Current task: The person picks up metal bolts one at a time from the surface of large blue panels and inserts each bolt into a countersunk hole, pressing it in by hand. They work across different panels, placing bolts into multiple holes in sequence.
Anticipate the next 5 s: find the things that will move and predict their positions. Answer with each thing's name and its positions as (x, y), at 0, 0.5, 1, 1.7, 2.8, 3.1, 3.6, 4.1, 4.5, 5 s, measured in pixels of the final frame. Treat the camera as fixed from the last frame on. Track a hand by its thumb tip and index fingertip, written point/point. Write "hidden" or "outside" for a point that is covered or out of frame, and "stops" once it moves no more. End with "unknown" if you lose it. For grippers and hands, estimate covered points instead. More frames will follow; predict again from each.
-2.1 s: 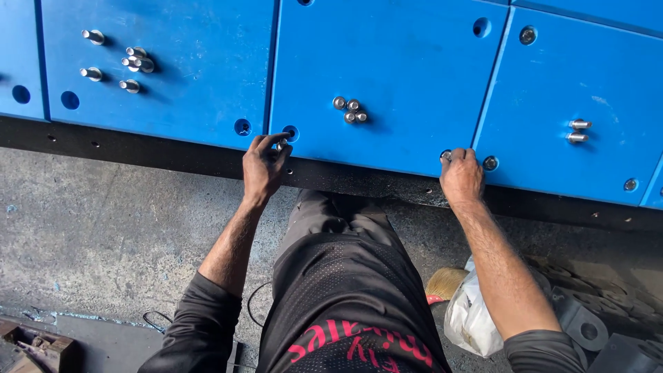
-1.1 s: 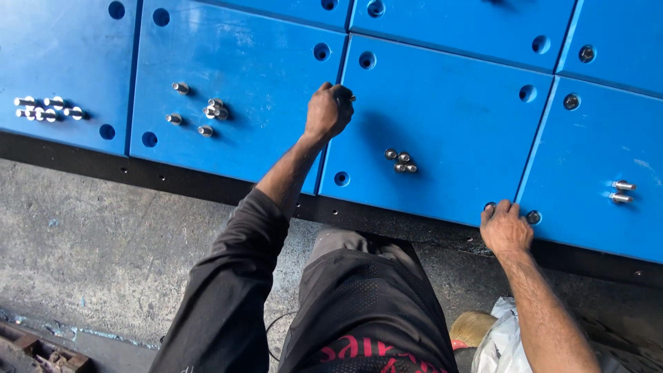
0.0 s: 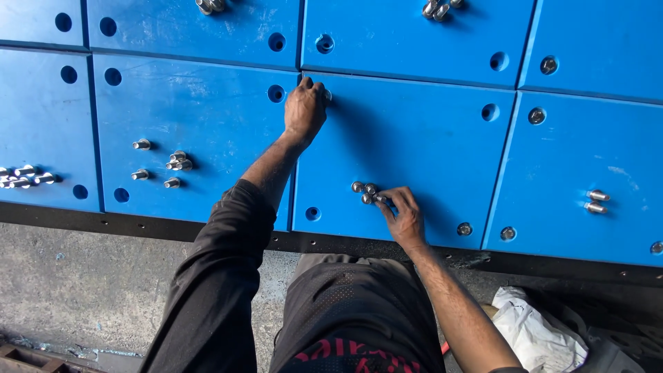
shiny metal bolt: (326, 95) (326, 93) (327, 103) (324, 102) (329, 104) (322, 106) (330, 111) stops
shiny metal bolt: (380, 198) (499, 123) (494, 117) (491, 115) (491, 122) (485, 126) (482, 127) (486, 120) (499, 122) (493, 121)
left hand: (321, 97)/(321, 96) (322, 104)/(330, 99) (329, 107)/(334, 98) (330, 105)/(328, 95) (324, 106)/(323, 104) (328, 125)/(324, 112) (327, 181)/(323, 173) (336, 200)/(332, 193) stops
right hand: (376, 203)/(382, 195) (491, 128)/(497, 119) (493, 125)/(495, 111) (485, 119)/(504, 117) (491, 132)/(504, 123) (484, 135)/(500, 128) (481, 131)/(495, 127) (484, 130)/(497, 120) (497, 129)/(507, 121) (491, 124)/(511, 122)

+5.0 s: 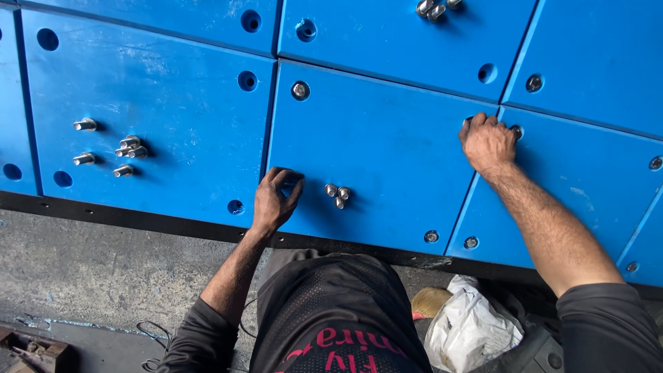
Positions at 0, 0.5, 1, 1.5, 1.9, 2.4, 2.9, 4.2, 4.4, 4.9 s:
right hand: (466, 126)/(485, 127) (473, 132)/(486, 123) (475, 134)/(487, 122) (473, 131)/(496, 125) (474, 122)/(488, 135) (472, 129)/(488, 134) (469, 134)/(484, 123) (491, 133)/(481, 132) stops

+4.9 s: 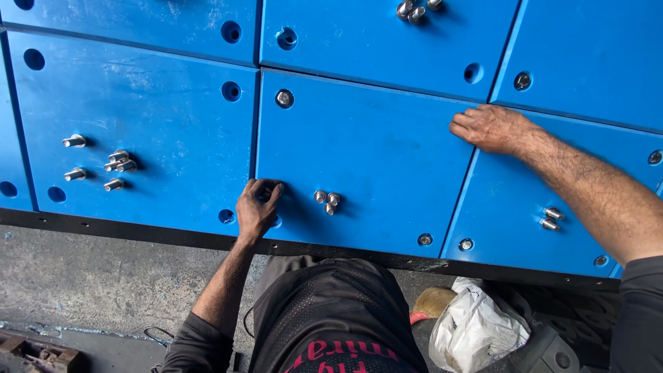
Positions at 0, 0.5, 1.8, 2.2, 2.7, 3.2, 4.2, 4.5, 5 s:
shiny metal bolt: hidden hidden (466, 131) (466, 127) (462, 127) (465, 120) (438, 135) (442, 151) (399, 189)
shiny metal bolt: (321, 196) (321, 196) (321, 196) (321, 196) (321, 196) (321, 196) (321, 196) (310, 198) (258, 227)
left hand: (281, 187)/(276, 186) (281, 186)/(276, 185) (282, 183)/(277, 182) (282, 182)/(276, 182) (286, 183)/(282, 182) (288, 185)/(284, 182) (314, 194)/(310, 177) (318, 196)/(313, 184) (266, 221)/(265, 207)
right hand: (472, 130)/(458, 128) (471, 133)/(463, 132) (459, 131)/(472, 119) (454, 125)/(473, 123) (461, 133)/(465, 116) (461, 123)/(477, 112) (460, 113)/(478, 102) (463, 112)/(486, 101) (402, 214)/(411, 211)

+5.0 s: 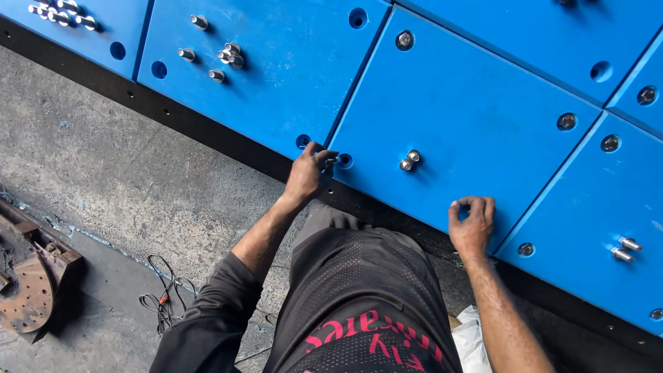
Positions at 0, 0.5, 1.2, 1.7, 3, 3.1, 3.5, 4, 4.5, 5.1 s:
shiny metal bolt: (329, 163) (355, 156) (364, 148) (364, 145) (370, 145) (370, 142) (364, 143) (369, 143) (370, 143) (370, 135)
left hand: (329, 168)/(333, 153) (348, 163)/(357, 155) (365, 152)/(366, 148) (365, 151)/(366, 147) (363, 155)/(369, 148) (361, 157)/(372, 149) (357, 155)/(367, 144) (359, 154)/(373, 151) (362, 152)/(376, 145) (356, 143)/(374, 140)
right hand: (456, 205)/(466, 205) (432, 210)/(440, 213) (415, 216)/(420, 221) (394, 199)/(400, 203) (375, 192)/(383, 190) (374, 191)/(382, 191) (378, 186)/(385, 187) (380, 185)/(388, 188) (383, 183)/(391, 185) (392, 173)/(398, 178)

